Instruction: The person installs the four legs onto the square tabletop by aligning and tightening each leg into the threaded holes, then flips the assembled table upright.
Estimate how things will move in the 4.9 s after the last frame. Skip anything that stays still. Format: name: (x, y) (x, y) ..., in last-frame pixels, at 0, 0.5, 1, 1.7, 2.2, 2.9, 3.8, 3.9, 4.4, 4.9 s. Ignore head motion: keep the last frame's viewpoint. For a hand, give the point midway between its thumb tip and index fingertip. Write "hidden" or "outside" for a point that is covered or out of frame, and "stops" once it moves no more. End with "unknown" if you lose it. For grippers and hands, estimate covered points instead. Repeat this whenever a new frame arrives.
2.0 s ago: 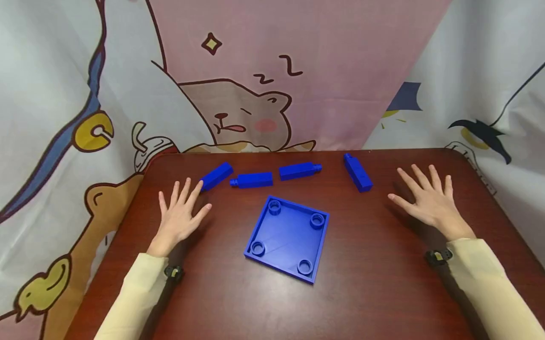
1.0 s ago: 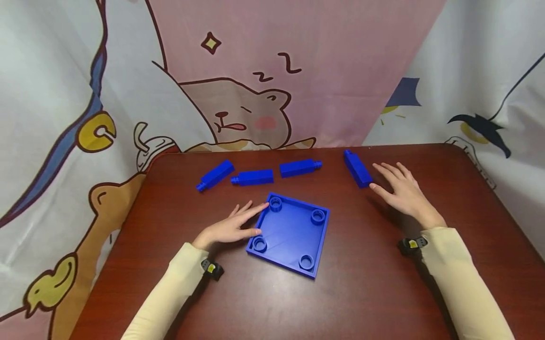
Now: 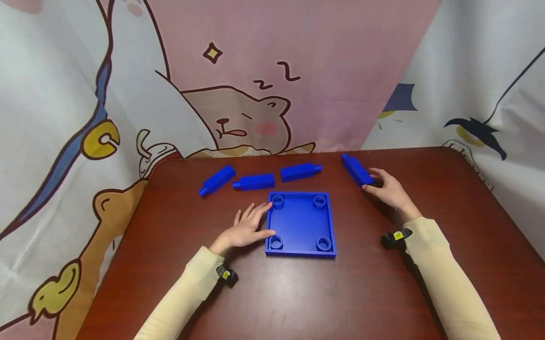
blue threaded table leg: (358, 171) (358, 171) (356, 174) (348, 181) (341, 190) (331, 188) (323, 190) stops
right hand: (373, 177) (378, 176) (380, 173) (377, 178) (369, 184) (348, 175) (333, 176) stops

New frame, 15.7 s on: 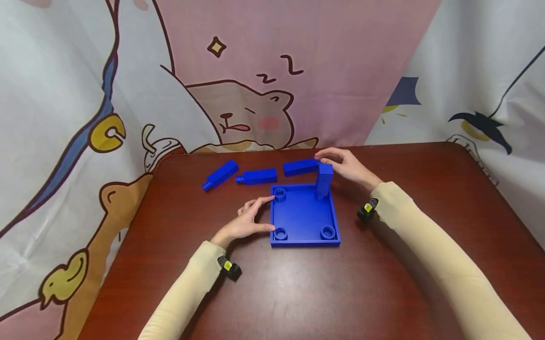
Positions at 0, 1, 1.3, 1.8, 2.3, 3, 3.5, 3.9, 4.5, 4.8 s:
blue threaded table leg: (303, 167) (306, 168) (315, 172) (315, 173) (328, 166) (348, 167) (359, 177) (365, 186) (350, 196) (339, 199)
right hand: (325, 158) (319, 161) (324, 164) (323, 170) (336, 163) (357, 165) (369, 174) (374, 184) (359, 193) (351, 198)

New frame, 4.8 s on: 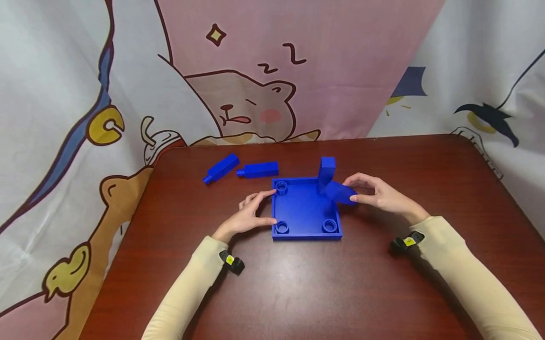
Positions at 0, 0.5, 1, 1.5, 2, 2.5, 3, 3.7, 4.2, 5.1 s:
blue threaded table leg: (341, 194) (333, 198) (325, 207) (326, 211) (332, 214) stops
right hand: (354, 193) (345, 197) (334, 207) (336, 213) (338, 212) (337, 214) (338, 215) (344, 201) (343, 205) (350, 209)

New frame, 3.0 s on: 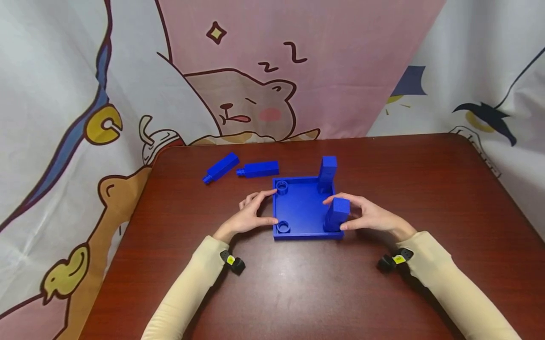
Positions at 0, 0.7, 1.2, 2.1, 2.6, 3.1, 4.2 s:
right hand: (339, 214) (345, 200) (344, 204) (351, 209) (349, 209) (348, 202) (348, 210)

